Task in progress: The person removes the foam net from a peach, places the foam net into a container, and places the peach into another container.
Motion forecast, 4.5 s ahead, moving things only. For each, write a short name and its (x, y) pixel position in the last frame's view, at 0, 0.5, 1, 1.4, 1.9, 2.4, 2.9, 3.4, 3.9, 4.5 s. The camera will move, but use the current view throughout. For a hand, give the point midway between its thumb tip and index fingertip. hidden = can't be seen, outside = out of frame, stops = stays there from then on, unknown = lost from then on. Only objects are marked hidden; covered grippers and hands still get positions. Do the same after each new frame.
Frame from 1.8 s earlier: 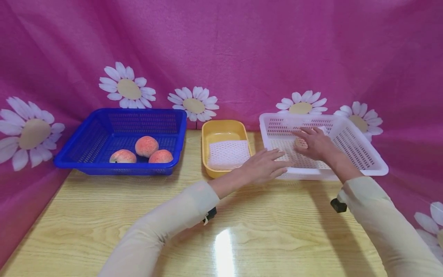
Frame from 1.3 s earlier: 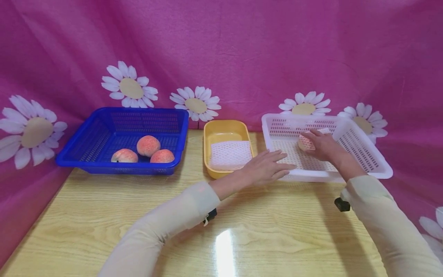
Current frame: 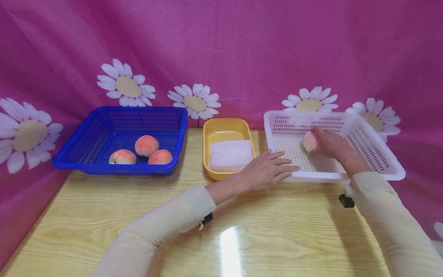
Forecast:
pink peach: (312, 142) (312, 143) (312, 143) (313, 138) (308, 135) (301, 134) (293, 134) (285, 136) (276, 141) (261, 152)
white foam net sleeve: (312, 142) (312, 143) (312, 143) (313, 138) (308, 135) (301, 134) (293, 134) (285, 136) (276, 141) (261, 152)
left hand: (294, 170) (294, 170) (294, 171) (294, 170) (294, 169) (294, 169) (295, 168) (285, 166) (266, 157) (255, 158)
right hand: (308, 142) (306, 143) (307, 143) (307, 139) (301, 137) (296, 134) (289, 133) (282, 135) (273, 139) (260, 149)

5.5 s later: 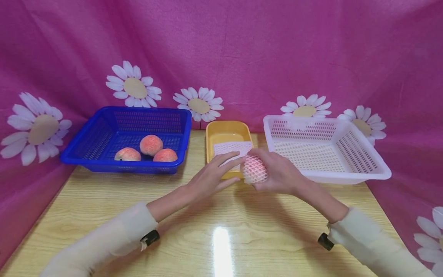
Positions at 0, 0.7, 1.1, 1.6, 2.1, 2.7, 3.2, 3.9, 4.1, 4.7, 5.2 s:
pink peach: (255, 169) (247, 183) (243, 189) (240, 193) (238, 194) stops
white foam net sleeve: (255, 170) (247, 183) (243, 190) (240, 194) (238, 194) (236, 195) (236, 194) stops
left hand: (244, 168) (239, 176) (237, 180) (236, 185) (237, 187) (235, 186) (234, 185) (227, 184) (221, 184) (209, 184) (202, 185)
right hand: (252, 169) (246, 182) (243, 188) (238, 191) (236, 193) (233, 194) (232, 191) (247, 188) (252, 188) (264, 187) (275, 190)

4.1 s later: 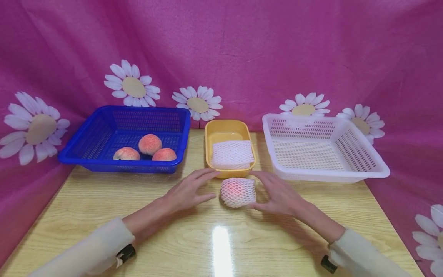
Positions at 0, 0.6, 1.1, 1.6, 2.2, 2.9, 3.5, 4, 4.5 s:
left hand: (220, 183) (208, 183) (201, 184) (200, 183) (209, 182) (220, 185) (227, 186) (224, 184) (223, 178)
right hand: (251, 187) (264, 186) (274, 189) (273, 189) (261, 189) (247, 189) (235, 189) (230, 191) (231, 186)

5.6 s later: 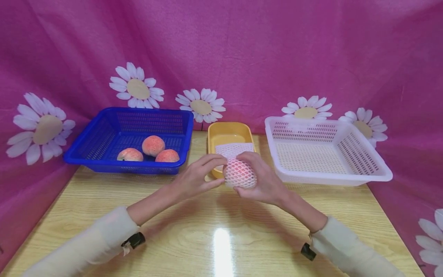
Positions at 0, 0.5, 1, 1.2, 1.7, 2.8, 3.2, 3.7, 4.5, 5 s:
pink peach: (239, 174) (236, 176) (226, 168) (222, 166) (215, 160) (198, 154) (190, 149) (177, 144) (157, 135) (153, 133)
white foam net sleeve: (240, 174) (237, 175) (234, 168) (236, 165) (234, 154) (226, 143) (225, 151) (225, 152) (225, 152) (221, 149)
left hand: (229, 171) (232, 175) (227, 168) (225, 165) (218, 161) (201, 155) (193, 151) (182, 145) (163, 137) (159, 134)
right hand: (238, 172) (236, 174) (234, 168) (236, 164) (238, 151) (234, 141) (231, 151) (227, 154) (228, 154) (223, 148)

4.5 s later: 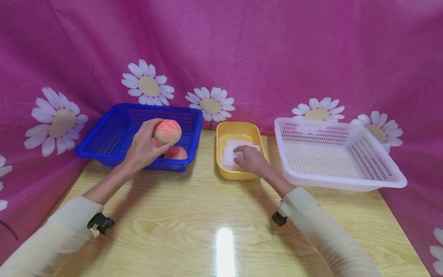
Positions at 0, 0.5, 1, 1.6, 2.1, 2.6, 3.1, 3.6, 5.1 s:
pink peach: (167, 132) (162, 130) (160, 130) (156, 130) (153, 129) (152, 130) (150, 129) (146, 128) (144, 134)
white foam net sleeve: (233, 152) (230, 149) (240, 146) stops
left hand: (172, 135) (168, 132) (165, 131) (161, 131) (159, 130) (157, 130) (155, 129) (152, 128) (150, 133)
right hand: (236, 154) (231, 148) (218, 144) (200, 153) (191, 156) (186, 157) stops

